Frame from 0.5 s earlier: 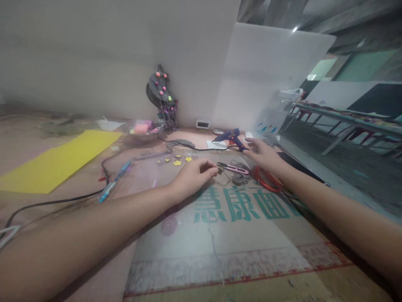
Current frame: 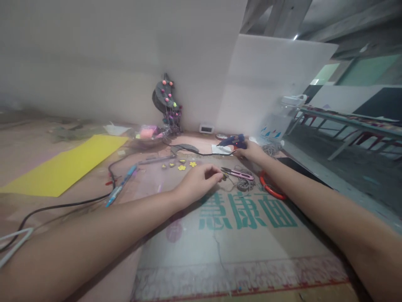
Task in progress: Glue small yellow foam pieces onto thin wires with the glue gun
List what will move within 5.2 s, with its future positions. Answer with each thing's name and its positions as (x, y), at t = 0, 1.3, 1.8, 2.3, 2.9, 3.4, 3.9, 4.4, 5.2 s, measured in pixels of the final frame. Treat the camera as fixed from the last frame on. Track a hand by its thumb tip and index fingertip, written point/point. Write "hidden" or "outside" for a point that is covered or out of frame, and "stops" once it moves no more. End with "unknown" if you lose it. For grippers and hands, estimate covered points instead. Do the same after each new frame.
blue glue gun: (234, 141) (252, 171) (249, 172) (249, 173) (249, 173) (249, 172) (248, 172) (248, 174) (253, 160)
thin gray wire: (225, 178) (217, 170) (217, 169) (217, 169) (218, 169) (217, 169) (217, 169) (218, 170) (220, 173)
left hand: (222, 175)/(222, 178) (215, 168)/(213, 172) stops
right hand: (235, 150)/(236, 146) (242, 176)/(243, 175) (240, 177)/(244, 178) (241, 179)/(245, 179) (240, 179)/(247, 179) (240, 178)/(247, 179) (240, 177)/(247, 179) (240, 180)/(244, 180) (249, 165)/(245, 167)

